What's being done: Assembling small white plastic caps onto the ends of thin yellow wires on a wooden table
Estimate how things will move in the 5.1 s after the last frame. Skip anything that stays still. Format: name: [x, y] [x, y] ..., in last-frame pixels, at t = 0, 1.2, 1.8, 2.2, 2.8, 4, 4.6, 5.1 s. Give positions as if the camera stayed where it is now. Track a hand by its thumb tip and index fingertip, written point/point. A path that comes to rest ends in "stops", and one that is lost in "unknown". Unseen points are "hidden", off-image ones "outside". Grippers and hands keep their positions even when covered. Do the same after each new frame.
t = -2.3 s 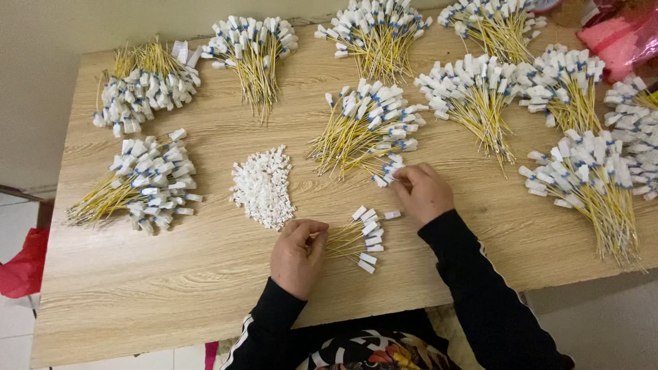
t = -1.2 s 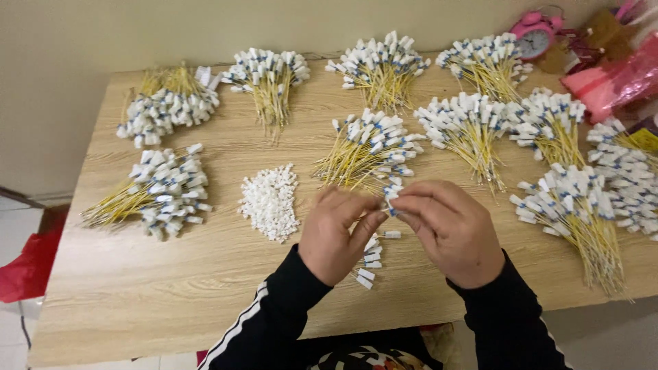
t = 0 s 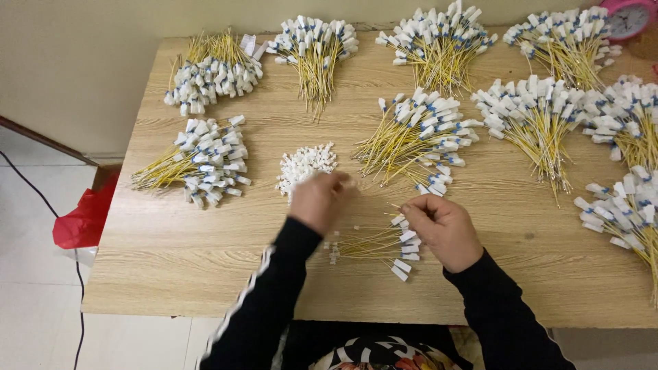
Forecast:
yellow wire with white connector: [413, 213] [424, 210] stops
left hand: [350, 196]/[348, 182] [352, 161]/[350, 159] [364, 198]/[376, 194] [362, 199]/[373, 193] [370, 201]/[377, 196] [364, 200]/[368, 191] stops
right hand: [404, 210]/[404, 214] [398, 207]/[401, 203] [396, 206]/[398, 216] [390, 208]/[393, 218] [390, 203]/[390, 215] [400, 206]/[396, 214] [391, 208]/[392, 209] [396, 207]/[396, 215]

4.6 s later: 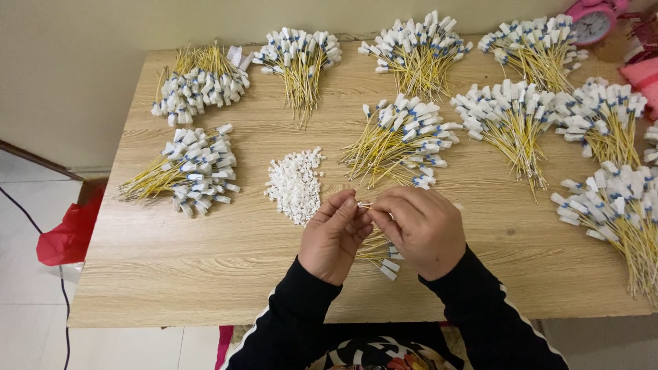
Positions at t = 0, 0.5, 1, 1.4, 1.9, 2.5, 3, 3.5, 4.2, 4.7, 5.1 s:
yellow wire with white connector: [409, 209] [412, 209] [398, 217] [381, 232] [382, 227] stops
yellow wire with white connector: hidden hidden hidden hidden hidden [410, 140] [436, 213] [385, 226] [378, 236] [382, 228] [393, 228]
left hand: [351, 202]/[353, 195] [354, 203]/[356, 195] [354, 208]/[352, 199] [343, 234]/[345, 227] [338, 219]/[342, 210] [373, 220]/[382, 207] [348, 233]/[350, 232] [388, 229]/[385, 203] [352, 242]/[355, 242] [361, 242]/[362, 244] [310, 215]/[307, 205]
right hand: [374, 205]/[376, 207] [379, 204]/[379, 212] [364, 211]/[365, 213] [405, 131]/[400, 128] [394, 133]/[383, 125] [427, 138]/[423, 125] [432, 218]/[432, 203] [401, 226]/[397, 217] [407, 233]/[399, 215] [374, 235]/[368, 237] [381, 231]/[381, 228]

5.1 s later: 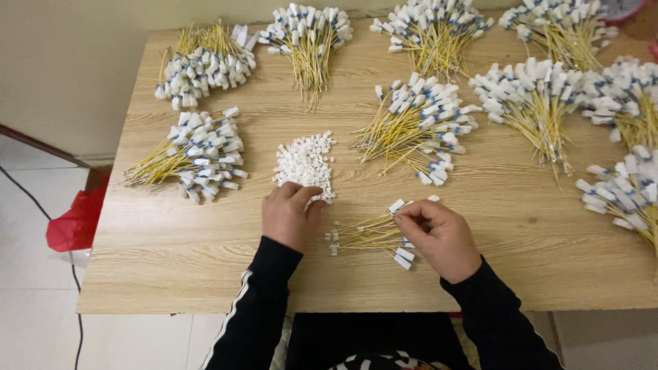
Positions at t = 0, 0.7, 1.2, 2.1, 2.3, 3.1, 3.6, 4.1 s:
yellow wire with white connector: [411, 216] [414, 194] [409, 198] [417, 194] [413, 197] [417, 192] [425, 174] [419, 164]
left hand: [322, 202]/[319, 191] [334, 161]/[333, 158] [358, 187]/[367, 178] [361, 188]/[370, 181] [364, 190]/[372, 184] [360, 186]/[368, 179] [363, 176]/[369, 168] [369, 165]/[375, 156]
right hand: [399, 219]/[398, 216] [391, 194]/[391, 192] [383, 195]/[384, 193] [381, 189]/[379, 196] [377, 192]/[375, 197] [380, 190]/[381, 196] [385, 170]/[386, 178] [381, 166]/[380, 169]

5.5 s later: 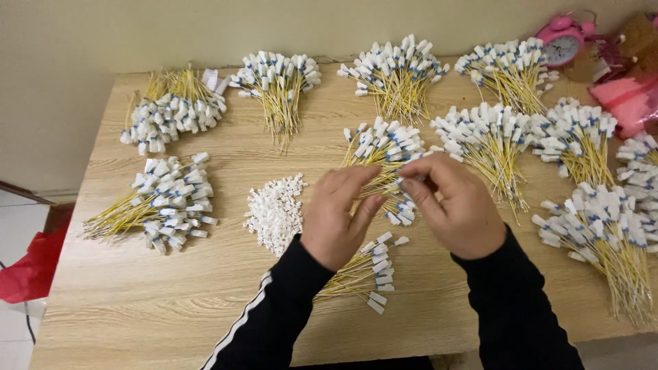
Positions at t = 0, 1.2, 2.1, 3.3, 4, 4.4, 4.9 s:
yellow wire with white connector: [385, 185] [368, 209] [363, 209] [369, 217] [372, 211] [373, 208] [377, 204]
small white plastic cap: hidden [301, 184] [322, 202] [330, 209] [326, 204] [328, 207] [329, 209]
left hand: [382, 195]/[381, 167] [302, 187]/[300, 177] [316, 202]/[324, 190] [325, 209]/[333, 198] stops
right hand: [405, 182]/[399, 174] [349, 209]/[349, 208] [345, 208]/[345, 205] [342, 212]/[341, 218] [332, 218]/[328, 216] [340, 208]/[341, 215] [340, 208]/[343, 215]

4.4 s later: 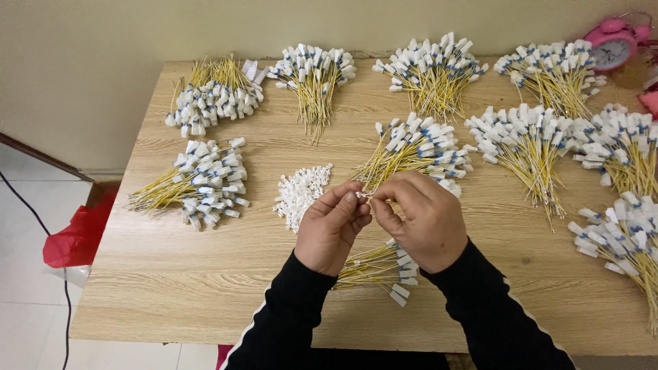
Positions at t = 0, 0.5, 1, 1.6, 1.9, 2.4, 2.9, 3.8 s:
yellow wire with white connector: [405, 196] [410, 193] [411, 201] [404, 202] [405, 202] [404, 206] [389, 247] [398, 241]
left hand: [352, 195]/[360, 184] [353, 197]/[361, 187] [355, 199]/[362, 189] [357, 197]/[363, 189] [360, 198]/[366, 189] [353, 202]/[358, 194] [343, 254]/[351, 252] [372, 239]/[376, 233]
right hand: [375, 192]/[375, 199] [375, 193]/[377, 199] [374, 193]/[374, 200] [375, 195]/[376, 203] [374, 194]/[374, 202] [366, 202]/[368, 203] [382, 133]/[380, 129] [433, 187]/[437, 179]

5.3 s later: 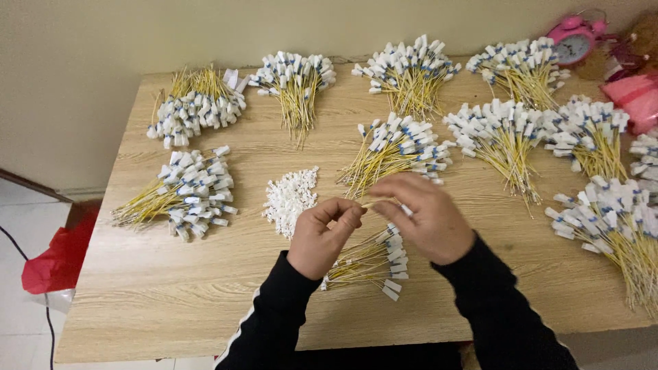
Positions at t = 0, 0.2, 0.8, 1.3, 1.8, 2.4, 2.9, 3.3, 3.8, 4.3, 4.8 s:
yellow wire with white connector: [380, 201] [384, 207] [370, 201] [387, 192] [388, 200] [388, 204] [377, 208] [379, 210] [382, 214] stops
small white plastic cap: hidden hidden hidden hidden [339, 183] [350, 199] [342, 202] [343, 205] [347, 210] stops
left hand: [359, 210]/[362, 211] [361, 214]/[363, 215] [318, 171]/[311, 161] [319, 167]/[315, 166] [342, 189]/[340, 177] [350, 205]/[349, 191] [340, 208]/[341, 195] [342, 211]/[342, 199] [347, 213]/[347, 201] stops
right hand: [376, 201]/[366, 189] [365, 205]/[356, 202] [367, 188]/[365, 190] [369, 188]/[365, 188] [366, 201]/[367, 195] [367, 197]/[367, 198] [351, 200]/[352, 206] [354, 201]/[353, 207] [356, 206]/[352, 207] [362, 212]/[356, 208] [366, 207]/[367, 209]

